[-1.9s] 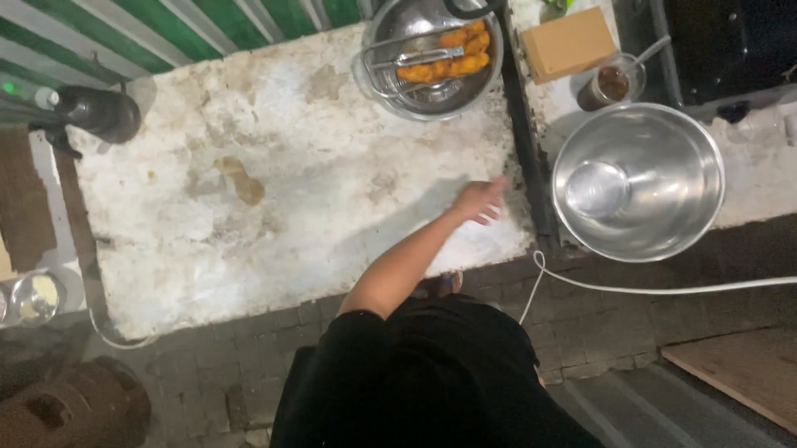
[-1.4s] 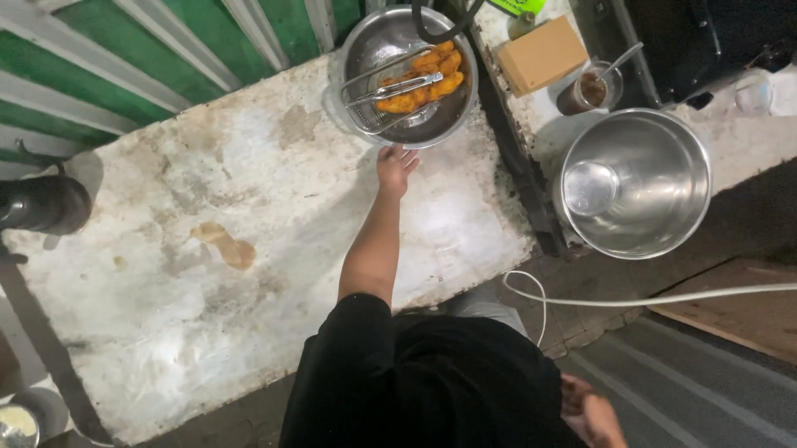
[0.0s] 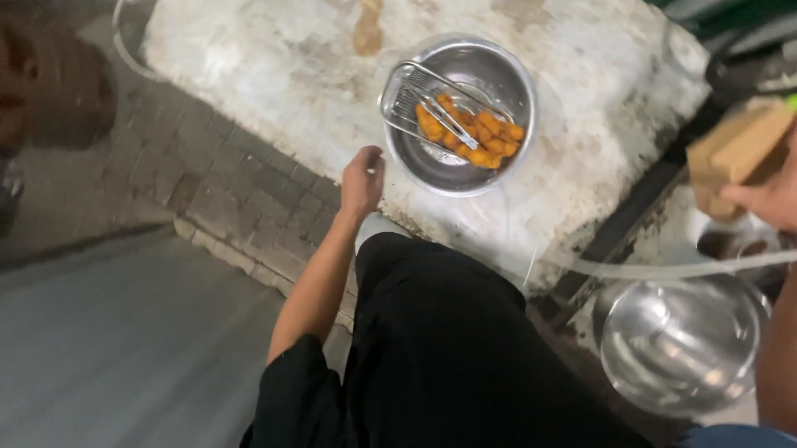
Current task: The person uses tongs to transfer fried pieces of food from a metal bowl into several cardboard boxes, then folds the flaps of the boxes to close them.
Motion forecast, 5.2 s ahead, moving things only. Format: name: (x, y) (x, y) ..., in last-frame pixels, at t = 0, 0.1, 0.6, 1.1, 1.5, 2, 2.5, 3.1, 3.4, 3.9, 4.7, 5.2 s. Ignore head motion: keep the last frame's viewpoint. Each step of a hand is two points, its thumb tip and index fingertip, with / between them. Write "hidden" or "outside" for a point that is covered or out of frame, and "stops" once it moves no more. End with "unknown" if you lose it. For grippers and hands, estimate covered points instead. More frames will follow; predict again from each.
metal tongs: (446, 121) (446, 121) (446, 121) (446, 121) (442, 121) (433, 115) (467, 205) (441, 161) (438, 141) (424, 126) (442, 137) (449, 126)
brown cardboard takeaway box: (694, 162) (689, 159) (422, 200) (341, 179) (280, 62) (313, 59) (334, 48) (309, 45) (316, 52) (379, 47) (350, 42) (358, 60)
golden fried food piece: hidden hidden hidden hidden hidden hidden hidden (387, 99) (387, 99) (370, 52) (308, 66) (316, 82)
left hand: (383, 164)/(383, 155) (422, 168)/(421, 145) (366, 174)/(396, 120) (274, 165)/(320, 128) (224, 101)/(233, 72) (264, 87)/(251, 54) (274, 70)/(284, 36) (266, 68)/(265, 37) (272, 75)/(269, 43) (324, 70)/(324, 38) (303, 60)/(301, 38) (310, 70)/(319, 53)

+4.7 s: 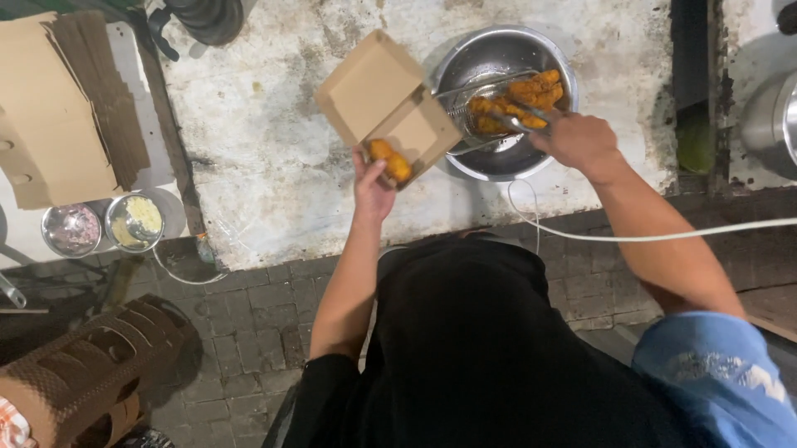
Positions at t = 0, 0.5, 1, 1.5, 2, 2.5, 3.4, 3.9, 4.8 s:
metal tongs: (523, 119) (510, 107) (496, 121) (486, 131) (532, 130) (522, 116) (504, 122) (509, 125) (520, 101)
brown cardboard takeaway box: (387, 111) (398, 121) (432, 86) (424, 82) (396, 103) (410, 104) (402, 95) (401, 90) (393, 97)
golden fried food piece: (390, 159) (398, 169) (439, 135) (434, 139) (397, 154) (408, 154) (405, 146) (404, 141) (409, 145)
golden fried food piece: (488, 108) (492, 101) (471, 99) (444, 119) (410, 137) (422, 137) (418, 129) stops
golden fried food piece: hidden hidden hidden hidden hidden hidden (512, 106) (512, 106) (476, 71)
left hand: (386, 158)/(362, 142) (391, 162)/(374, 143) (436, 134)/(420, 113) (432, 134)/(418, 111) (392, 144)/(379, 118) (406, 140)/(395, 120) (403, 135)/(387, 112) (402, 131)/(387, 109) (403, 132)/(395, 115)
right hand: (529, 135)/(550, 128) (517, 120)/(526, 110) (506, 142)/(517, 129) (503, 150)/(513, 133) (537, 151)/(552, 129) (537, 129)/(548, 129) (504, 142)/(521, 135) (517, 140)/(522, 146) (521, 125)/(529, 98)

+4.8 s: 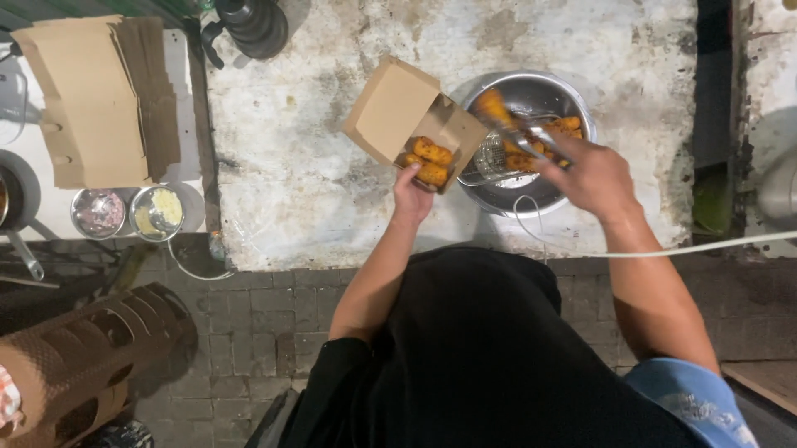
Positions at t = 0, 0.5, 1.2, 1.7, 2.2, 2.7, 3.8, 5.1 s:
metal tongs: (536, 142) (480, 158) (549, 149) (547, 145) (580, 139) (519, 148) (599, 175) (564, 215)
brown cardboard takeaway box: (415, 123) (408, 128) (394, 133) (418, 130) (439, 124) (441, 124) (370, 154) (362, 168)
foldable cardboard box blank: (87, 102) (87, 102) (87, 102) (87, 102) (87, 102) (87, 102) (87, 102) (50, 125)
golden fried food piece: (425, 171) (422, 175) (404, 181) (425, 180) (442, 174) (448, 177) (376, 197) (350, 199)
golden fried food piece: (432, 152) (428, 156) (413, 163) (435, 163) (453, 157) (459, 159) (385, 183) (364, 194)
golden fried food piece: (496, 109) (438, 137) (424, 144) (447, 147) (466, 142) (473, 142) (397, 170) (377, 188)
golden fried food piece: hidden hidden (528, 145) (528, 144) (546, 114) (487, 126) (409, 158) (390, 183)
left hand: (420, 157)/(415, 140) (415, 161)/(415, 142) (383, 162)/(395, 142) (407, 165)/(416, 143) (430, 157)/(438, 139) (444, 165)/(444, 138) (372, 182)/(374, 166) (144, 142)/(143, 147)
right hand: (534, 165)/(544, 140) (490, 182)/(499, 153) (555, 169)/(575, 161) (561, 154)/(566, 143) (586, 167)/(592, 148) (531, 178)/(540, 151) (602, 179)/(588, 184) (563, 237)/(553, 234)

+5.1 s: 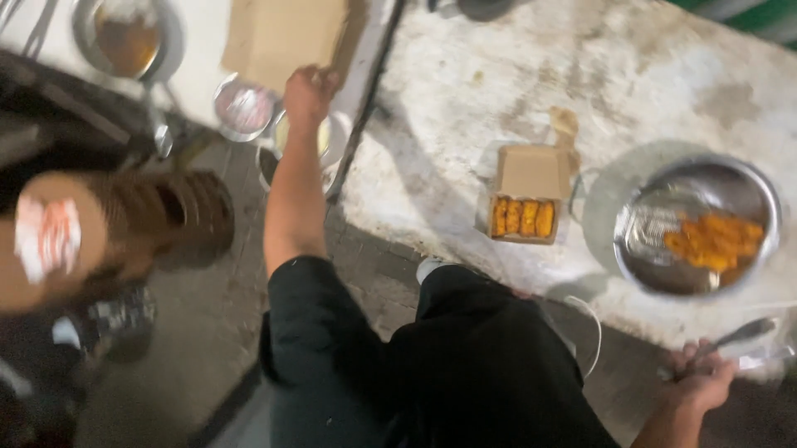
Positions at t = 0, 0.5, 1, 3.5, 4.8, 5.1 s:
metal tongs: (725, 345) (729, 289) (732, 284) hidden hidden hidden
foldable cardboard box blank: (284, 37) outside outside (465, 155) (780, 308) outside
left hand: (326, 73)/(316, 74) (306, 78)/(303, 75) (326, 82)/(318, 74) (412, 135)/(414, 132) (599, 277)/(601, 272) (630, 298)/(622, 288)
right hand: (715, 365)/(699, 354) (706, 298)/(714, 317) (754, 339)/(777, 310) outside (639, 293)/(650, 274) (634, 311)/(655, 292)

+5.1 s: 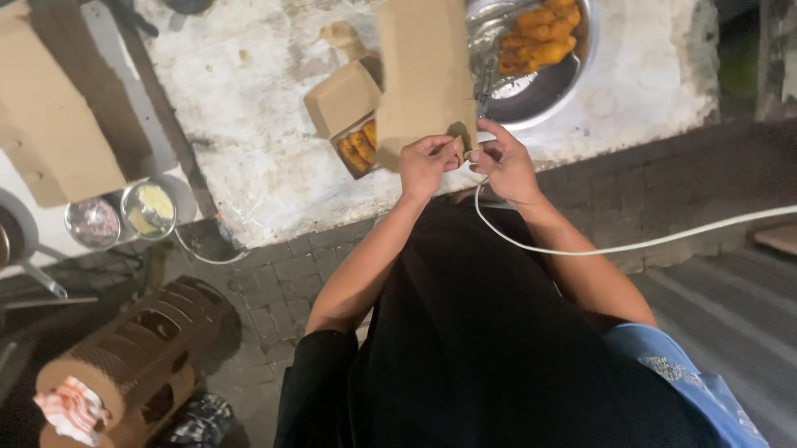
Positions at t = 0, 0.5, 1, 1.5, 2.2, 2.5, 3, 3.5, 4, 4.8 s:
foldable cardboard box blank: (426, 80) (410, 70) (406, 37) (495, 12) (455, 20) (445, 41) (478, 33) (512, 19) (414, 37) (405, 99)
left hand: (458, 144)/(453, 140) (473, 143)/(464, 132) (468, 115)/(465, 105) (392, 123)/(379, 97) (433, 97)/(428, 103) (426, 119)/(414, 121) (415, 120)/(412, 124) (440, 136)/(433, 130) (386, 136)/(377, 135) (407, 84)/(406, 79)
right hand: (474, 152)/(480, 122) (475, 142)/(480, 118) (457, 131)/(468, 122) (513, 93)/(520, 89) (457, 114)/(461, 117) (448, 126)/(446, 122) (426, 128)/(428, 125) (430, 125)/(438, 121) (501, 82)/(507, 83) (433, 137)/(437, 84)

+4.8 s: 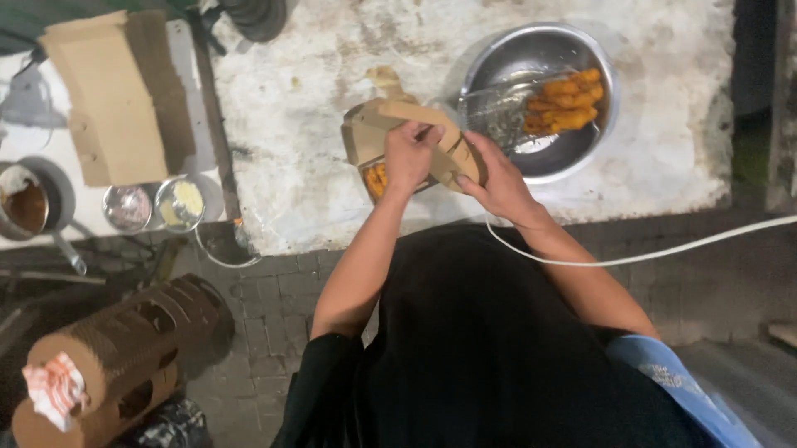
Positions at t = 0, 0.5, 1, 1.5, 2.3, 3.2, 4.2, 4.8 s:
foldable cardboard box blank: (436, 139) (415, 160) (418, 172) (413, 168) (422, 143) (426, 140) (408, 168) (509, 122)
left hand: (439, 127)/(439, 123) (446, 149)/(441, 146) (447, 176)/(450, 159) (410, 197)/(406, 189) (457, 148)/(458, 172) (467, 149)/(469, 162) (431, 144)/(423, 142) (448, 139)/(418, 113)
right hand: (456, 177)/(466, 131) (474, 144)/(479, 147) (468, 148)/(475, 153) (465, 147)/(473, 149) (476, 154)/(483, 148) (467, 163)/(488, 134) (460, 162)/(458, 135) (524, 133)/(523, 138)

